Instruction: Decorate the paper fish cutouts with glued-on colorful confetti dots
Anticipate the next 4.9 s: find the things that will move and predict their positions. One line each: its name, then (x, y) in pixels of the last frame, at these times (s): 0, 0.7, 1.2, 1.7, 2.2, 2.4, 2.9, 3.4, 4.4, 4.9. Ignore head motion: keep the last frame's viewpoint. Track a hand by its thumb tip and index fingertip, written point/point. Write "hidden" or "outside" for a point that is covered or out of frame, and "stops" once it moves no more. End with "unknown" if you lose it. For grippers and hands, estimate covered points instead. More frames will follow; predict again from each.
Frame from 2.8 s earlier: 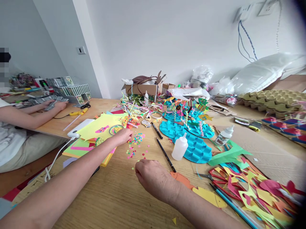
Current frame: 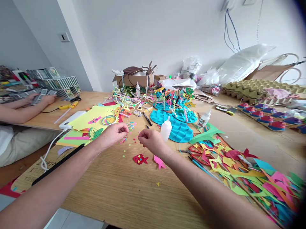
green confetti dot: hidden hidden hidden (140, 141) (143, 147) (143, 147) (145, 151) (142, 155) stops
left hand: (126, 134)/(128, 135) (122, 137)/(121, 143) (122, 138)/(120, 141) (141, 144)/(140, 143) (141, 148)/(142, 147) (141, 148)/(142, 148) (130, 153)/(133, 155) (131, 156)/(134, 159) stops
right hand: (140, 139)/(138, 141) (141, 143)/(137, 146) (148, 147)/(145, 152) (145, 148)/(143, 149) (146, 150)/(145, 151) (147, 149)/(144, 151) (148, 153)/(146, 154) (145, 156)/(144, 159) (145, 157)/(144, 159) (145, 155)/(143, 157)

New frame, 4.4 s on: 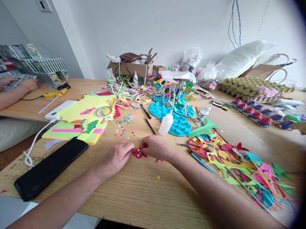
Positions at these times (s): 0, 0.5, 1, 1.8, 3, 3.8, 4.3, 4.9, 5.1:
right hand: (145, 151)/(143, 153) (145, 149)/(142, 151) (145, 151)/(143, 155) (145, 149)/(142, 153) (151, 150)/(145, 151) (142, 152)/(139, 154) (143, 151)/(139, 154) stops

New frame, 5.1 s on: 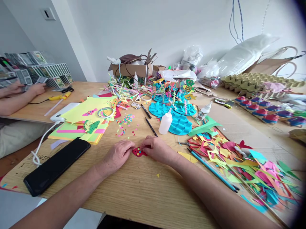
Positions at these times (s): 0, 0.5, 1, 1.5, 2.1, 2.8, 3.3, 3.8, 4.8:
left hand: (130, 148)/(135, 150) (130, 149)/(134, 151) (130, 148)/(135, 150) (130, 148)/(135, 150) (122, 133)/(124, 134) (120, 127)/(121, 129) (122, 127)/(120, 130) (120, 126)/(121, 129) (136, 144)/(134, 147)
right hand: (145, 149)/(140, 152) (146, 148)/(141, 151) (147, 148)/(142, 150) (145, 149)/(143, 153) (147, 150)/(142, 153) (152, 164)/(146, 167) (155, 157)/(149, 160) (155, 155)/(151, 159) (140, 143)/(139, 146)

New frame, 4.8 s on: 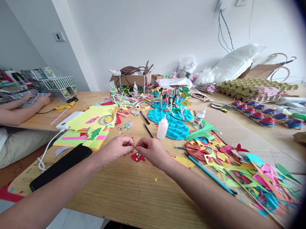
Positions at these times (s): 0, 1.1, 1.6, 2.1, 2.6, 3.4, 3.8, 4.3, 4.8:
yellow confetti dot: (135, 148) (130, 148) (140, 152) (141, 155) (140, 155) (141, 155) (139, 156) stops
left hand: (134, 149)/(132, 152) (128, 148)/(129, 150) (131, 152)/(130, 157) (128, 156)/(133, 159) stops
right hand: (138, 148)/(137, 151) (132, 147)/(132, 150) (144, 152)/(143, 155) (143, 157)/(142, 159) (143, 157)/(142, 159) (146, 156)/(143, 158) (142, 158)/(139, 161) stops

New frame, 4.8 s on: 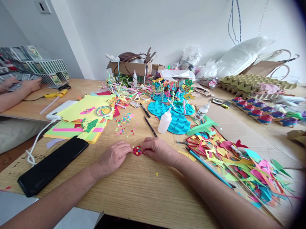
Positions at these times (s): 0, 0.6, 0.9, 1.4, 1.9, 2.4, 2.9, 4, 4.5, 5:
left hand: (126, 151)/(134, 153) (127, 151)/(134, 154) (125, 146)/(130, 147) (121, 132)/(122, 135) (126, 132)/(127, 135) (118, 127)/(119, 131) (120, 129)/(122, 132) (126, 134)/(126, 137) stops
right hand: (144, 152)/(139, 154) (145, 151)/(141, 153) (151, 138)/(149, 140) (154, 138)/(151, 140) (153, 139)/(150, 142) (154, 139)/(151, 142) (154, 140)/(150, 144) stops

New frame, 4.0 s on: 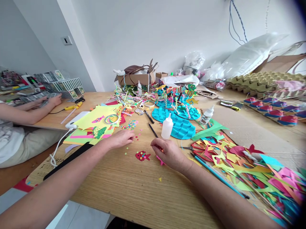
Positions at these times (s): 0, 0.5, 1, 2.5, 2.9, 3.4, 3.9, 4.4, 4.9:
left hand: (131, 140)/(131, 142) (132, 140)/(133, 142) (131, 139)/(132, 143) (127, 146)/(126, 151) (127, 146)/(127, 150) (127, 147)/(126, 150) (127, 145)/(126, 149) (125, 141)/(124, 146) (124, 145)/(124, 148)

